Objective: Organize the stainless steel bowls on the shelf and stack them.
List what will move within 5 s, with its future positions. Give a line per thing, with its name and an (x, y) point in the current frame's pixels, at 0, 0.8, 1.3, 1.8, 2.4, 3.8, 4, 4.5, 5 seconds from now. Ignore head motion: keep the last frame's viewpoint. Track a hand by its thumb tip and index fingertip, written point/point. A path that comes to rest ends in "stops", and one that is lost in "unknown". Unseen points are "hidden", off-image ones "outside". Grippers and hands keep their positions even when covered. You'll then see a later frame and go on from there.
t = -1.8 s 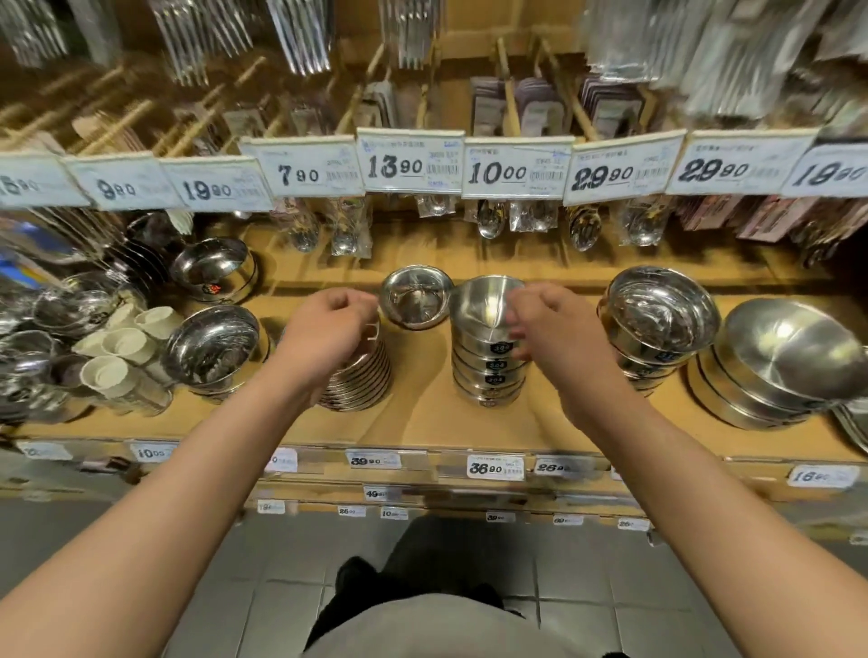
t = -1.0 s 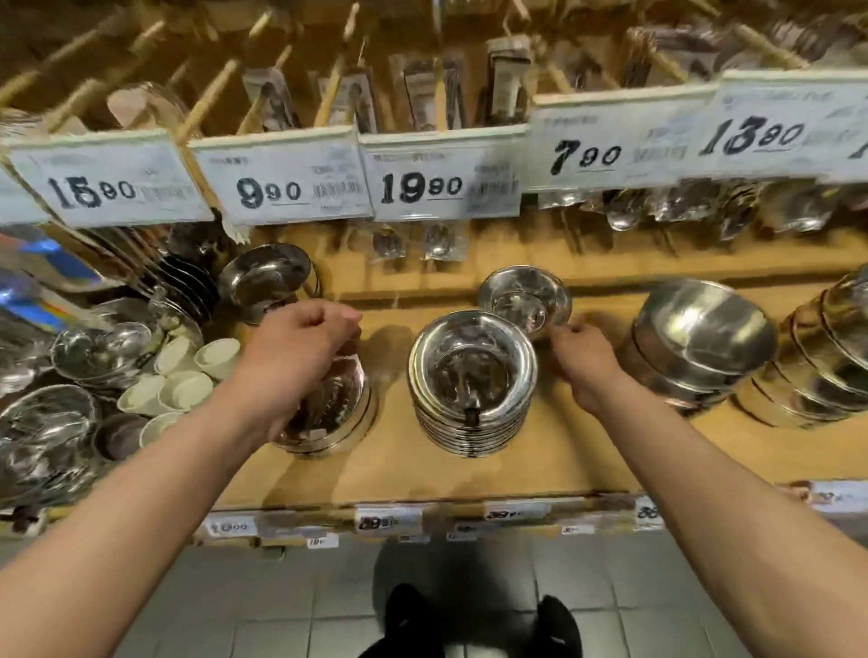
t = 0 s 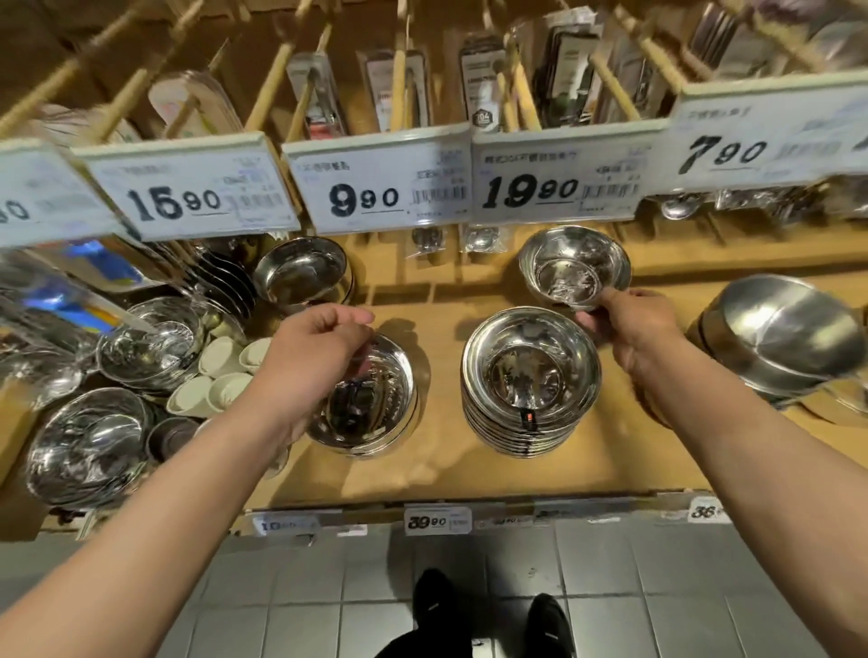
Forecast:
small shiny flared steel bowl: (574, 267) (534, 327) (528, 356) (531, 363) (535, 359) (495, 388) stops
shiny straight-sided steel bowl: (301, 273) (301, 273) (301, 273) (301, 273) (301, 273) (301, 273) (301, 273) (306, 279) (338, 276)
left hand: (360, 325)/(374, 321) (481, 322)/(478, 312) (459, 338)/(476, 347) (462, 338)/(464, 326) (460, 345)/(465, 319) (178, 384)/(194, 383) (177, 377)/(192, 370) (224, 346)/(236, 344) (230, 366)/(245, 357)
right hand: (590, 292)/(597, 298) (579, 358)/(583, 340) (584, 372)/(586, 361) (585, 380)/(589, 356) (590, 384)/(591, 360) (337, 294)/(346, 304) (329, 282)/(343, 292) (323, 289)/(333, 297) (367, 294)/(382, 291)

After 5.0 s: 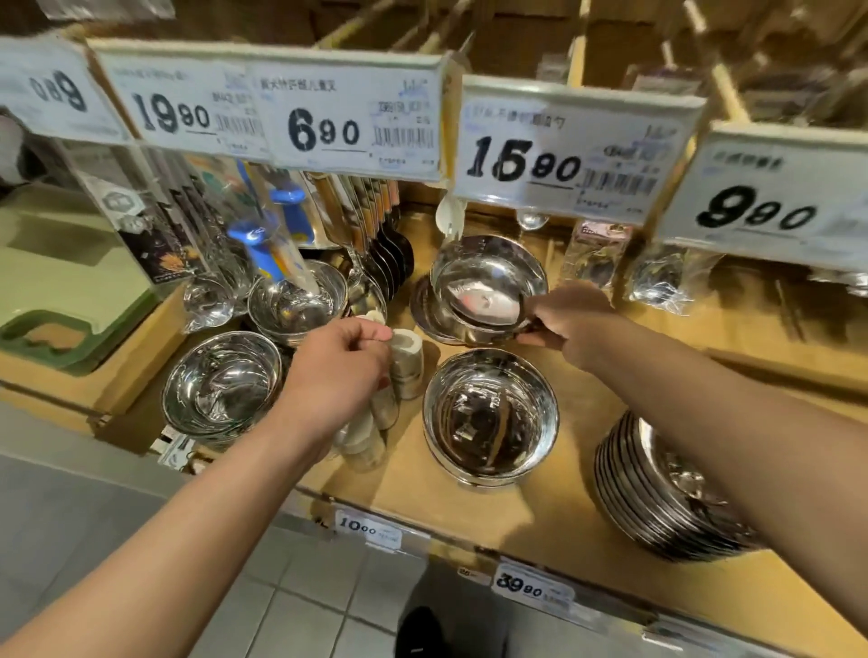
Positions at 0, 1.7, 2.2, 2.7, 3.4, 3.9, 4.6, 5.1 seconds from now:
shiny straight-sided steel bowl: (487, 288) (588, 341) (627, 338) (680, 349) (679, 379) (639, 411) (502, 401) (507, 401)
small shiny flared steel bowl: (431, 312) (459, 302) (489, 307) (487, 288) (458, 318) (425, 398) (347, 401) (383, 381)
left hand: (377, 348)/(395, 343) (430, 307)/(423, 303) (453, 299)/(459, 300) (456, 283)/(450, 297) (397, 310)/(393, 320) (367, 390)/(350, 414) (287, 411)/(293, 418) (312, 388)/(322, 394)
right hand: (515, 314)/(527, 315) (639, 395)/(631, 374) (683, 393)/(670, 376) (741, 398)/(729, 371) (742, 442)/(729, 426) (699, 465)/(696, 459) (538, 430)/(549, 434) (527, 439)/(531, 447)

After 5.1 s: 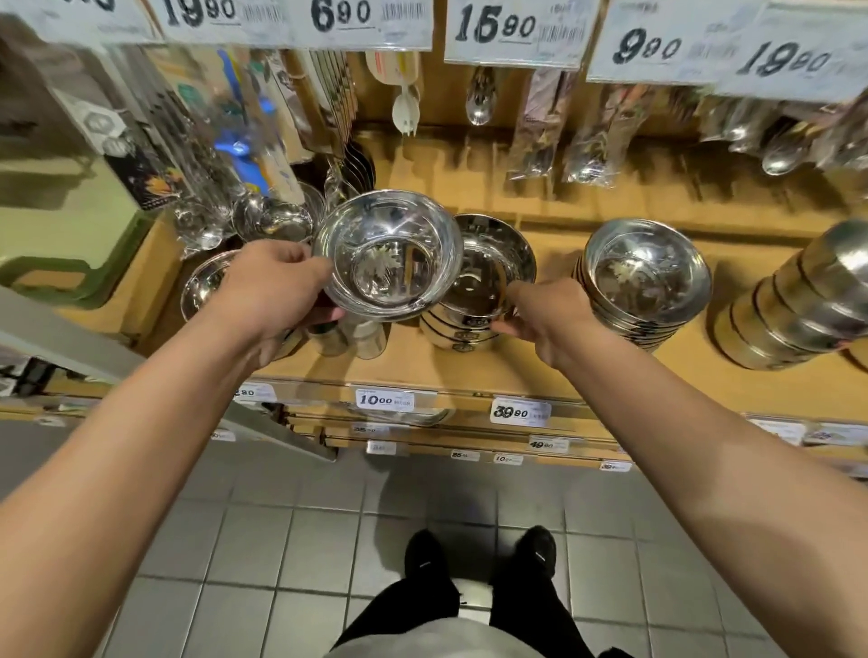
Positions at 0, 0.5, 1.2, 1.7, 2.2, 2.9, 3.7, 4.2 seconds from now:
small shiny flared steel bowl: (388, 255) (383, 258) (388, 264) (453, 252) (800, 298) outside outside (838, 290)
left hand: (327, 273)/(335, 280) (323, 274)/(340, 278) (329, 285)/(345, 287) (382, 257)/(401, 253) (688, 253)/(717, 266) outside outside (765, 286)/(776, 276)
right hand: (504, 296)/(508, 302) (515, 281)/(519, 280) (516, 290)/(520, 285) (556, 252)/(549, 270) outside outside outside outside

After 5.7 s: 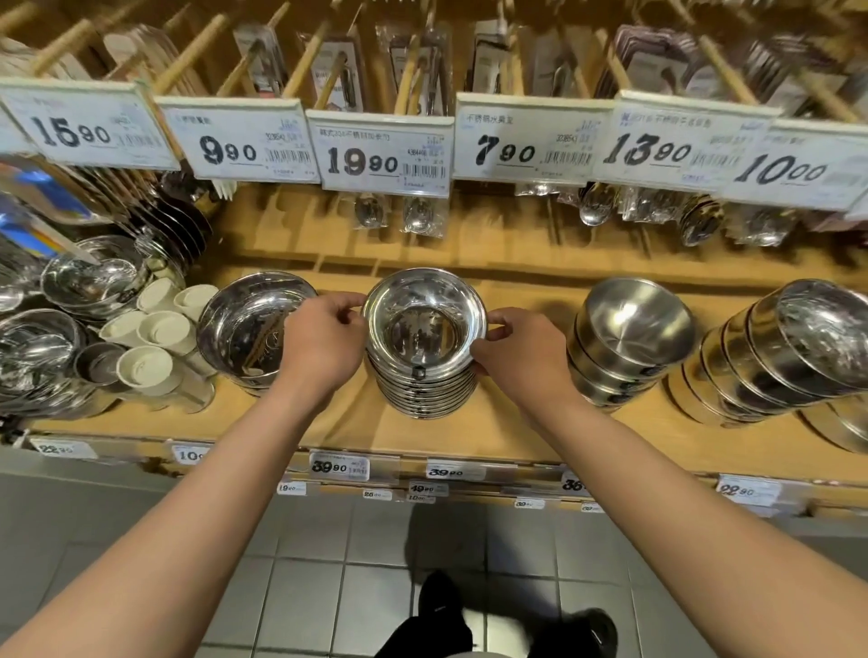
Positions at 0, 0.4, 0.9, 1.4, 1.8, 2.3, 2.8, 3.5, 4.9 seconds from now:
small shiny flared steel bowl: (423, 323) (424, 324) (423, 325) (422, 326) (423, 324) (424, 324) (424, 324) (439, 326) (460, 247)
tall stack of small flared steel bowls: (423, 373) (423, 373) (423, 373) (423, 373) (423, 373) (423, 373) (424, 363) (439, 360) (458, 283)
left hand: (351, 317)/(375, 303) (355, 321)/(378, 311) (362, 316)/(378, 333) (359, 324)/(375, 338) (366, 321)/(381, 331) (359, 320)/(377, 334) (346, 324)/(393, 328) (389, 330)/(415, 333) (418, 280)/(446, 282)
right hand: (476, 344)/(469, 335) (475, 345)/(470, 337) (479, 333)/(471, 330) (481, 334)/(459, 333) (479, 328)/(464, 316) (479, 325)/(461, 318) (481, 322)/(460, 326) (499, 331)/(477, 326) (495, 286)/(492, 273)

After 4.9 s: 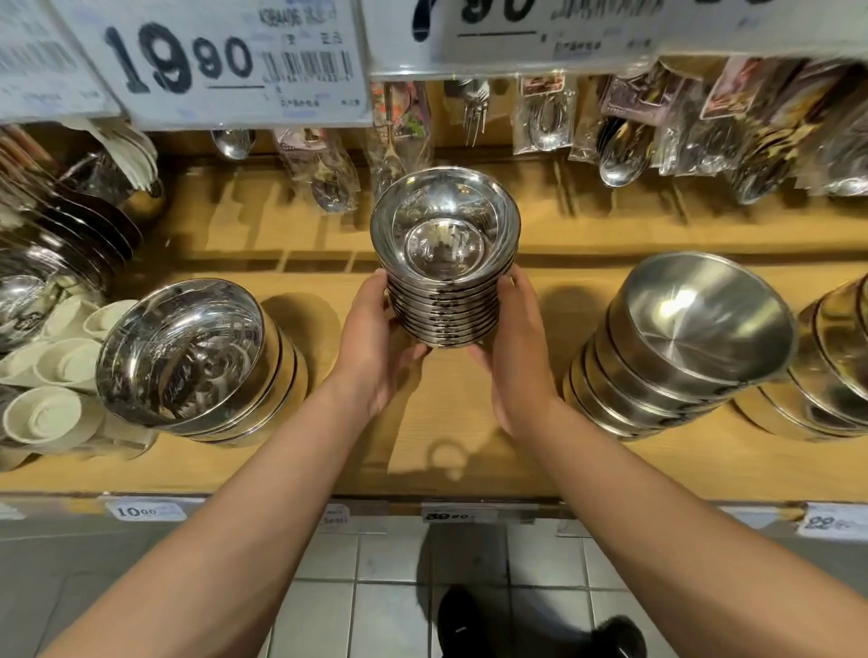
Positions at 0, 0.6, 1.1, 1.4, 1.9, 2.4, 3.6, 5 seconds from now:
small shiny flared steel bowl: (445, 227) (442, 228) (497, 225) (561, 225) stops
tall stack of small flared steel bowls: (445, 274) (448, 275) (498, 271) (549, 271) stops
left hand: (393, 274)/(429, 275) (372, 264)/(392, 255) (436, 250)/(454, 252) (502, 247)/(521, 252) (561, 416)/(593, 438) (824, 465)/(828, 477) outside outside
right hand: (494, 276)/(490, 257) (493, 321)/(499, 300) (554, 428)/(547, 397) (612, 455)/(599, 423) outside/(840, 491) outside outside outside

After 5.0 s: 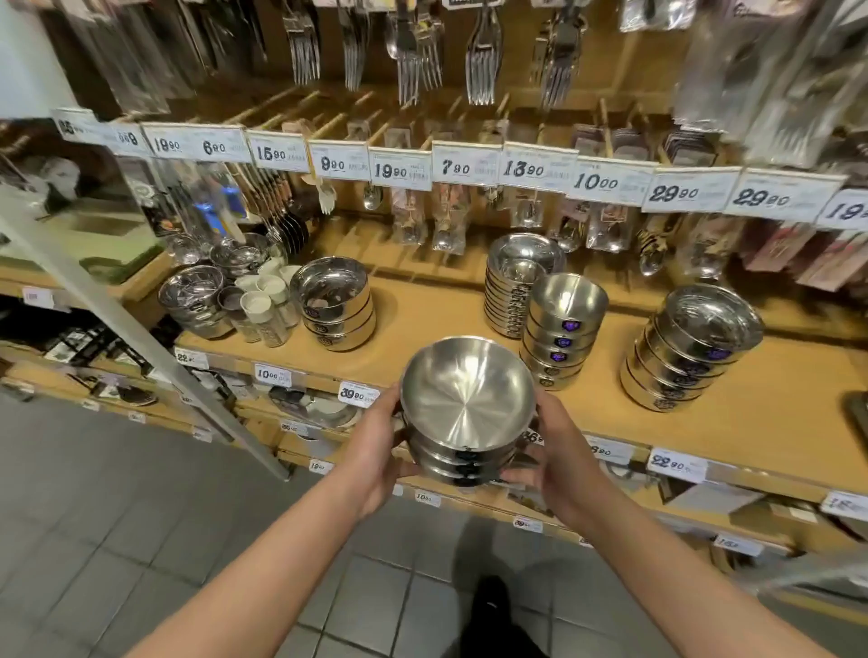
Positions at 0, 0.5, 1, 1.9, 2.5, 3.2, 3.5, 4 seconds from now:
stack of wide brushed steel bowls: (467, 408) (436, 331) (429, 320) stops
left hand: (406, 382)/(430, 385) (386, 317)/(405, 314) (386, 303)/(402, 308) (392, 370)/(399, 368) (498, 382)/(504, 380) (527, 308)/(542, 319) (529, 303)/(545, 314) (530, 324)/(553, 331)
right hand: (519, 380)/(499, 388) (484, 312)/(468, 306) (468, 312)/(452, 303) (498, 348)/(488, 350) (638, 413)/(613, 413) (608, 321)/(585, 322) (602, 310)/(575, 319) (609, 337)/(592, 325)

